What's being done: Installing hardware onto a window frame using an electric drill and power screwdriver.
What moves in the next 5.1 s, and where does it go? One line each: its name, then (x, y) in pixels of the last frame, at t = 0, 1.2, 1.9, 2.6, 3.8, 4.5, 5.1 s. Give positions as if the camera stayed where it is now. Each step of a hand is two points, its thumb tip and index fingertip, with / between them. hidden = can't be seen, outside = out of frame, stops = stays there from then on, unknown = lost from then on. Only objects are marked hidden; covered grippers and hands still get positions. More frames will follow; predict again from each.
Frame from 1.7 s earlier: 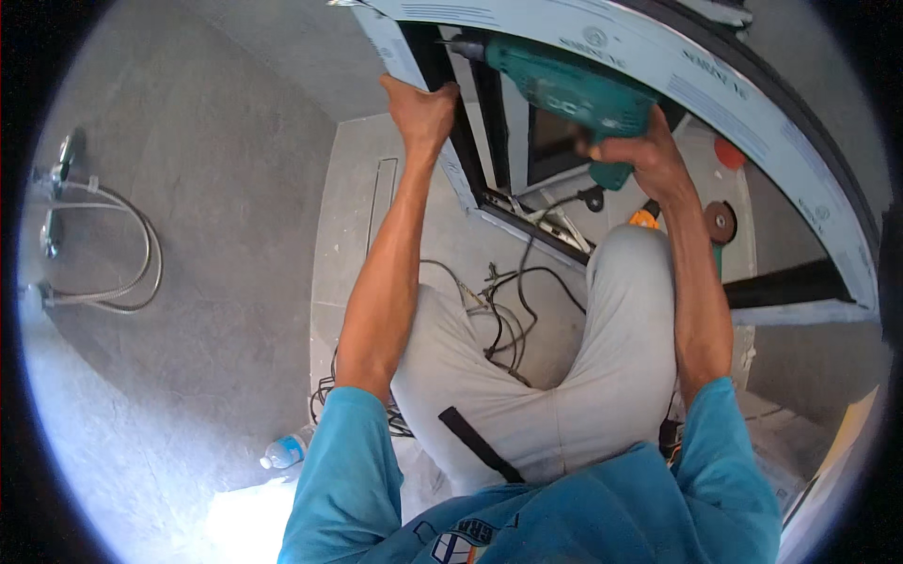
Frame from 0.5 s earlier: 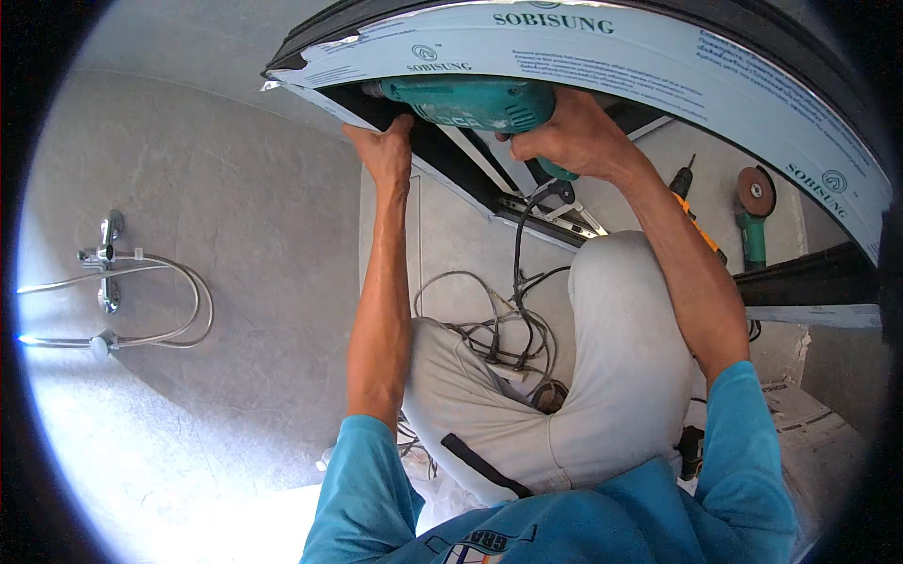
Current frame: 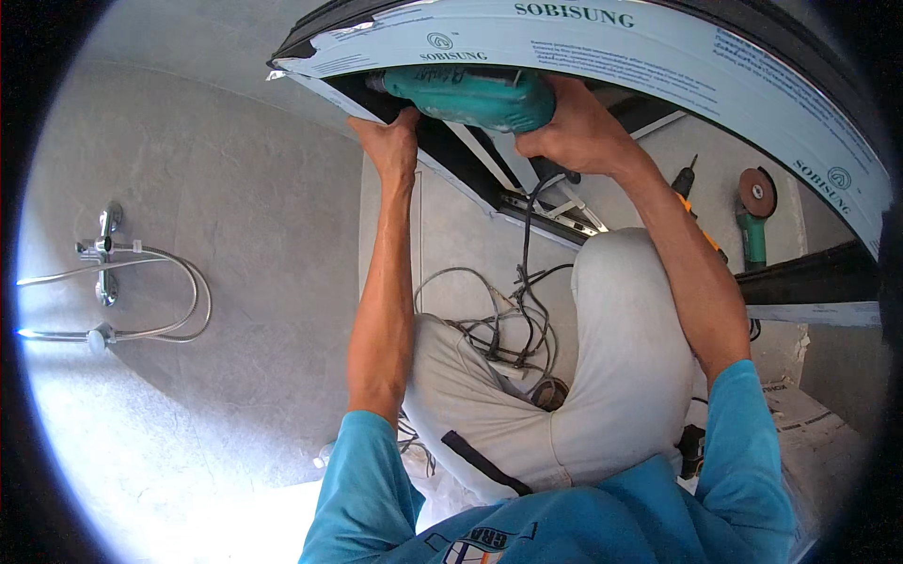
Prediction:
green corded electric drill: (477, 99) (485, 96) (495, 93) (487, 97) (476, 93) (479, 97) (495, 93)
right hand: (526, 146)/(515, 104) (535, 143)/(529, 106) (543, 141)/(539, 105) (541, 144)/(535, 104) (544, 132)/(528, 79) (524, 138)/(517, 91) (546, 130)/(534, 71)

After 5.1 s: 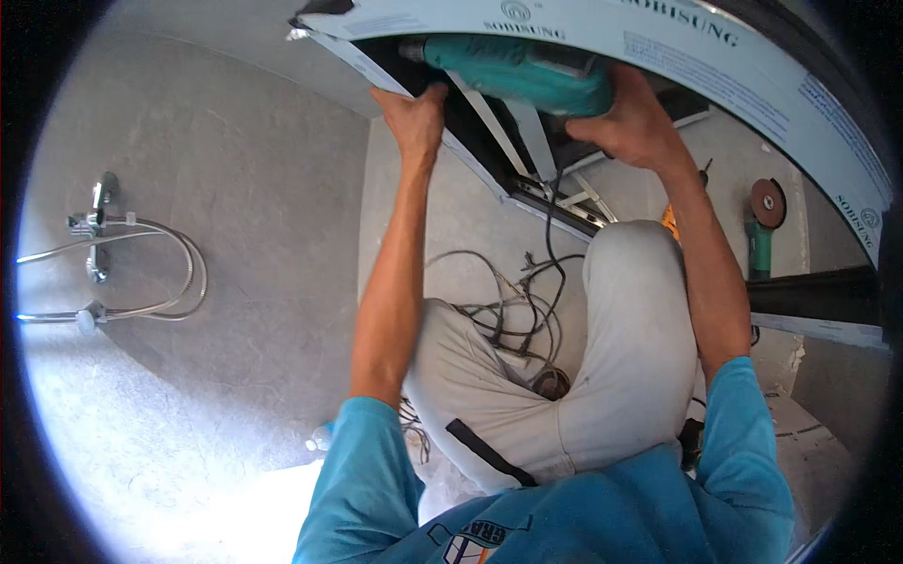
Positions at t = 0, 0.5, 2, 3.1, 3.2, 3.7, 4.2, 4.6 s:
green corded electric drill: (526, 76) (628, 213) (569, 334) (580, 342) (582, 343) (581, 341) (581, 334) (581, 334)
thin silver drill bit: hidden (517, 147) hidden (551, 264) (555, 265) (553, 263) (557, 266) (544, 259)
left hand: (439, 80)/(394, 70) (448, 96)/(396, 84) (544, 275)/(558, 288) (582, 288)/(583, 300) (579, 285)/(583, 298) (583, 291)/(584, 295) (552, 267)/(577, 270) (548, 260)/(564, 267)
right hand: (577, 120)/(568, 58) (638, 271)/(647, 191) (578, 367)/(588, 321) (600, 378)/(583, 346) (603, 379)/(584, 347) (600, 367)/(578, 346) (600, 357)/(578, 346) (603, 357)/(576, 345)

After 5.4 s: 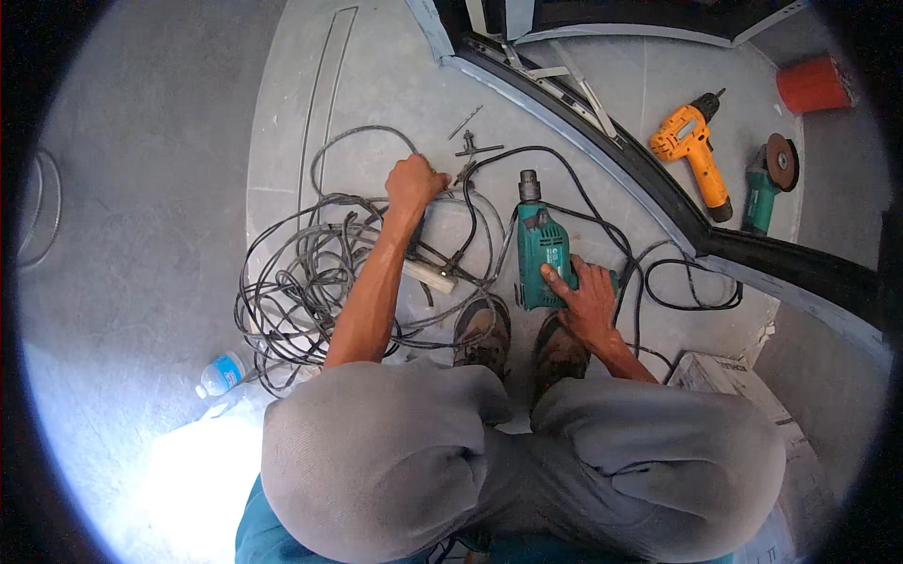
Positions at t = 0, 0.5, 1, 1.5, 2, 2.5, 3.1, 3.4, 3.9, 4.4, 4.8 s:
thin silver drill bit: (466, 121) (466, 121) (466, 121) (466, 121) (466, 121) (472, 112) (563, 175) (579, 195) (580, 197) (578, 204) (573, 205)
gold twist drill bit: (451, 185) (480, 129) (482, 136) (485, 137) (455, 150) (468, 118) (547, 161) (558, 180) (557, 185) (558, 192) (555, 194)
left hand: (445, 174)/(424, 178) (484, 146)/(485, 139) (490, 154)/(494, 147) (494, 157)/(502, 152) (472, 155)/(463, 151) (458, 124)/(453, 121) (547, 190)/(554, 189) (553, 212)/(561, 203) (550, 216)/(559, 205) stops
right hand: (563, 299)/(545, 268) (547, 313)/(533, 285) (551, 315)/(538, 282) (565, 285)/(541, 247) (568, 289)/(544, 245) (578, 259)/(587, 218) (570, 191)/(560, 180) (571, 209)/(561, 195) (568, 211)/(560, 196) stops

